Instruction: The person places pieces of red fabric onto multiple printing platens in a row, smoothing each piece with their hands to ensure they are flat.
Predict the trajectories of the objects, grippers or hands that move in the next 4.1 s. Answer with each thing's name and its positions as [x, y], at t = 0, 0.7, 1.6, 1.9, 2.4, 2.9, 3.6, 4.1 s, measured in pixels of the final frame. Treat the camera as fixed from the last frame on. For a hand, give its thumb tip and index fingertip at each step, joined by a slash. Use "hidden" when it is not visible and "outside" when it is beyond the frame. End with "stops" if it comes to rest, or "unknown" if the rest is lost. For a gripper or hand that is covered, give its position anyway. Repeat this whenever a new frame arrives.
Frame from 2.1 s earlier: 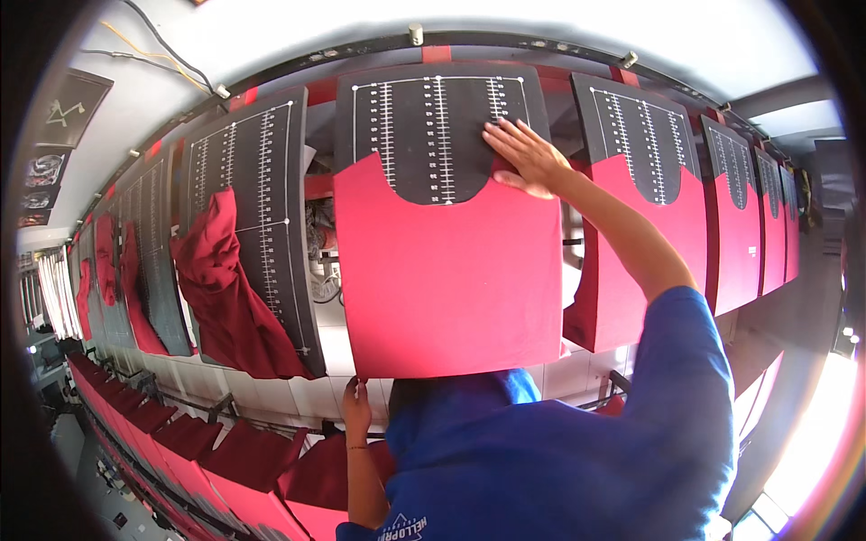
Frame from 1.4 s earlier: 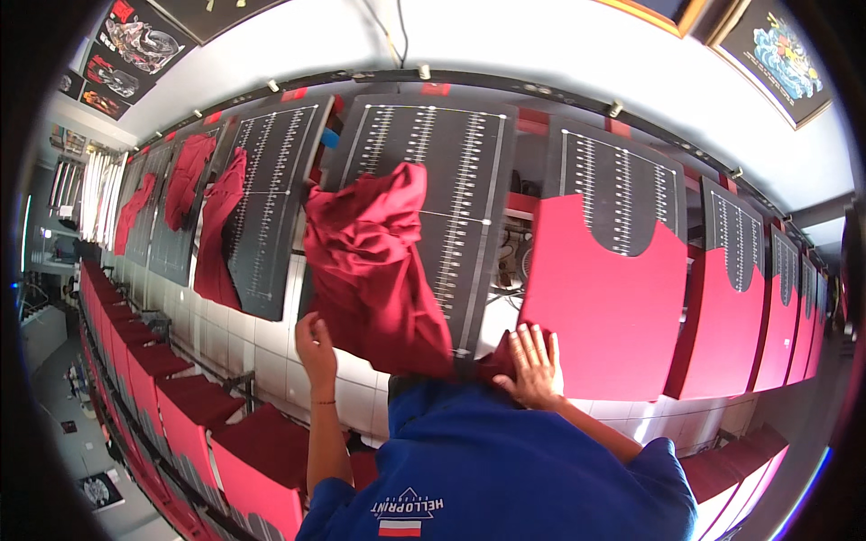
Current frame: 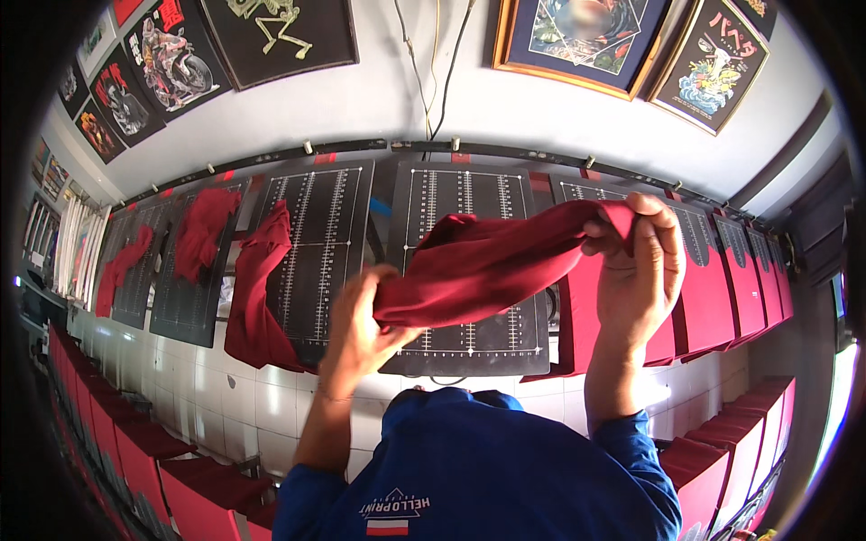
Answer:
red fabric shirt panel: [490, 268] [539, 207] [472, 261] [463, 285] [456, 291] [466, 324] stops
left hand: [424, 317]/[396, 267] [333, 175]/[335, 155] [316, 362]/[322, 346] [368, 408]/[363, 380] [385, 377]/[381, 365] [354, 410]/[359, 414] [384, 401]/[385, 404] [416, 227]/[415, 225]
right hand: [651, 228]/[631, 202] [756, 147]/[752, 132] [652, 367]/[645, 362] [579, 407]/[575, 406] [552, 380]/[544, 378] [556, 426]/[557, 427] [548, 394]/[538, 404] [511, 234]/[514, 231]

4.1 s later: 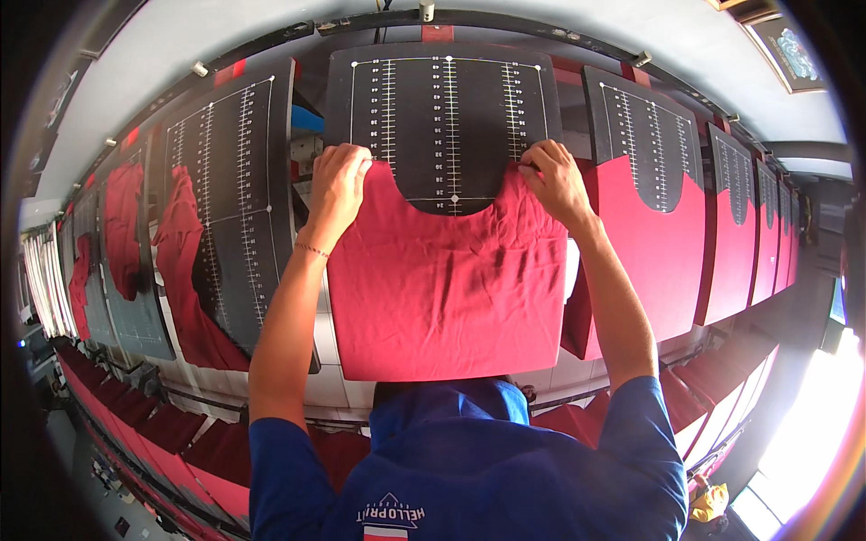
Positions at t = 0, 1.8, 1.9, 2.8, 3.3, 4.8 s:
left hand: [367, 162]/[365, 159] [340, 320]/[358, 310] [332, 318]/[352, 307] [331, 378]/[339, 377] [340, 412]/[347, 413] [199, 350]/[209, 335]
right hand: [524, 165]/[529, 160] [565, 322]/[550, 310] [567, 322]/[554, 310] [361, 227]/[348, 177] [459, 281]/[449, 234] [244, 360]/[246, 340]

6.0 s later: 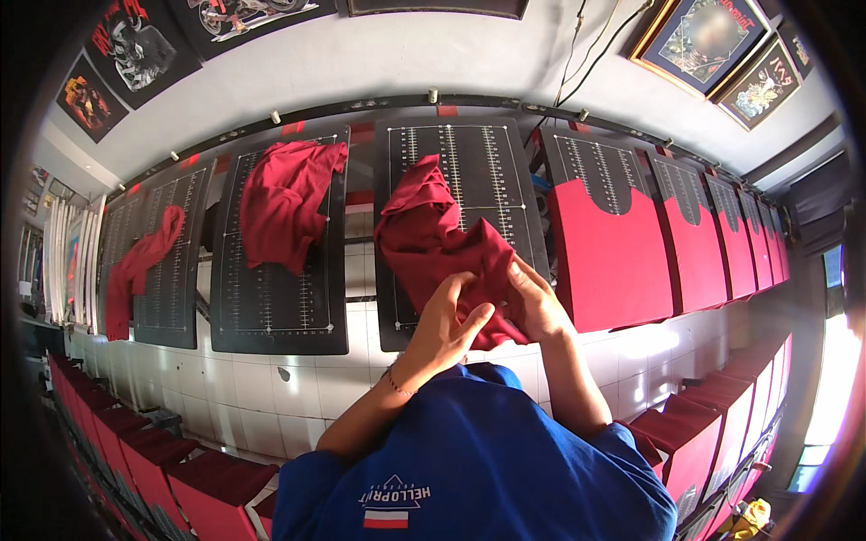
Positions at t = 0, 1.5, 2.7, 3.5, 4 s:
red fabric shirt panel: [444, 254] [480, 217] [457, 254] [457, 296] [458, 297]
left hand: [483, 301]/[468, 279] [153, 193]/[186, 177] [359, 359]/[369, 358] [371, 377]/[370, 382] [388, 206]/[383, 202]
right hand: [515, 265]/[489, 249] [735, 275]/[740, 252] [564, 336]/[557, 336] [558, 378]/[557, 380] [510, 199]/[513, 178]

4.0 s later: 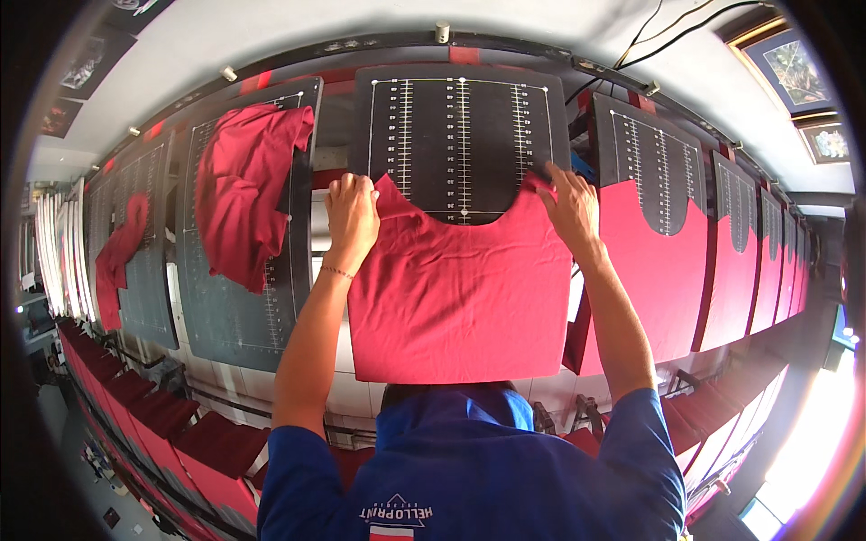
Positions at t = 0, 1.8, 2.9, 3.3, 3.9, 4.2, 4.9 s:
red fabric shirt panel: [460, 291] [451, 333] [450, 281] [458, 282] stops
left hand: [375, 191]/[368, 187] [317, 227]/[316, 213] [549, 232]/[546, 190] [334, 297]/[354, 286] [343, 327]/[361, 325] [339, 328]/[357, 325] [343, 339]/[352, 336]
right hand: [542, 194]/[551, 166] [603, 220]/[605, 211] [569, 167]/[589, 159] [571, 325]/[548, 322] [572, 341]/[558, 333] [486, 306]/[499, 264] [345, 230]/[349, 174]

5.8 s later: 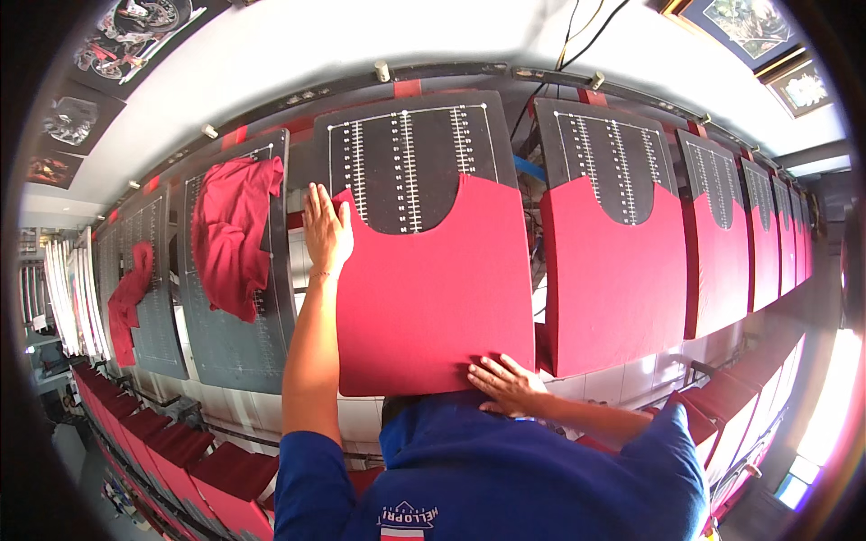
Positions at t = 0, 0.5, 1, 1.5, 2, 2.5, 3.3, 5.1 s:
left hand: [346, 206]/[319, 186] [356, 284]/[328, 262] [264, 304]/[254, 289] [200, 322]/[203, 319] [213, 332]/[243, 326] [277, 374]/[273, 368] unknown
right hand: [479, 402]/[467, 366] [358, 277]/[363, 240] [277, 288]/[287, 288] [140, 440]/[129, 401] [279, 267]/[297, 259] [330, 364]/[333, 361] [165, 436]/[129, 410] [363, 371]/[362, 364]

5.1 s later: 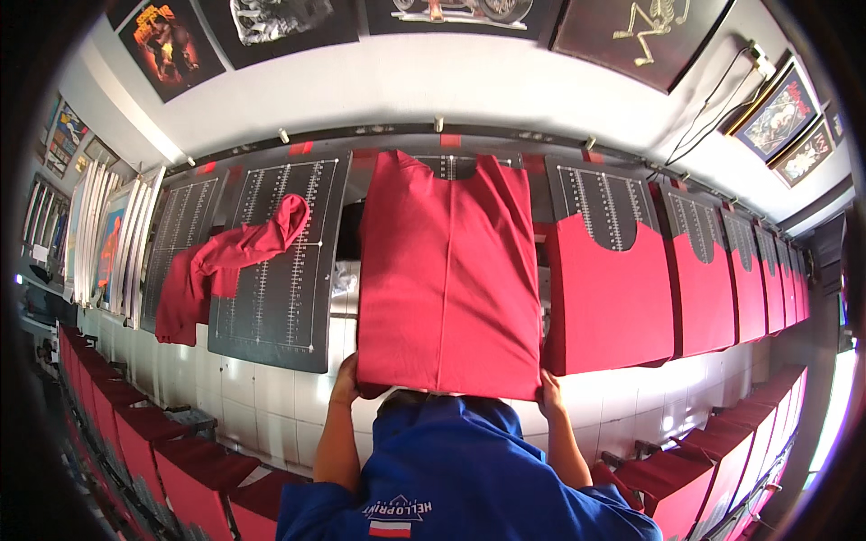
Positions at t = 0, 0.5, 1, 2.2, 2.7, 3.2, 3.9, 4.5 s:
left hand: [354, 348]/[369, 349] [348, 419]/[353, 418] [365, 340]/[369, 323] [387, 210]/[374, 215] [385, 208]/[373, 213] [355, 329]/[374, 336] [356, 340]/[369, 347] [375, 370]/[362, 353]
right hand: [542, 373]/[537, 369] [545, 419]/[542, 422] [530, 368]/[525, 369] [509, 215]/[512, 213] [506, 213]/[512, 212] [530, 312]/[542, 297] [416, 389]/[395, 360] [435, 373]/[418, 343]

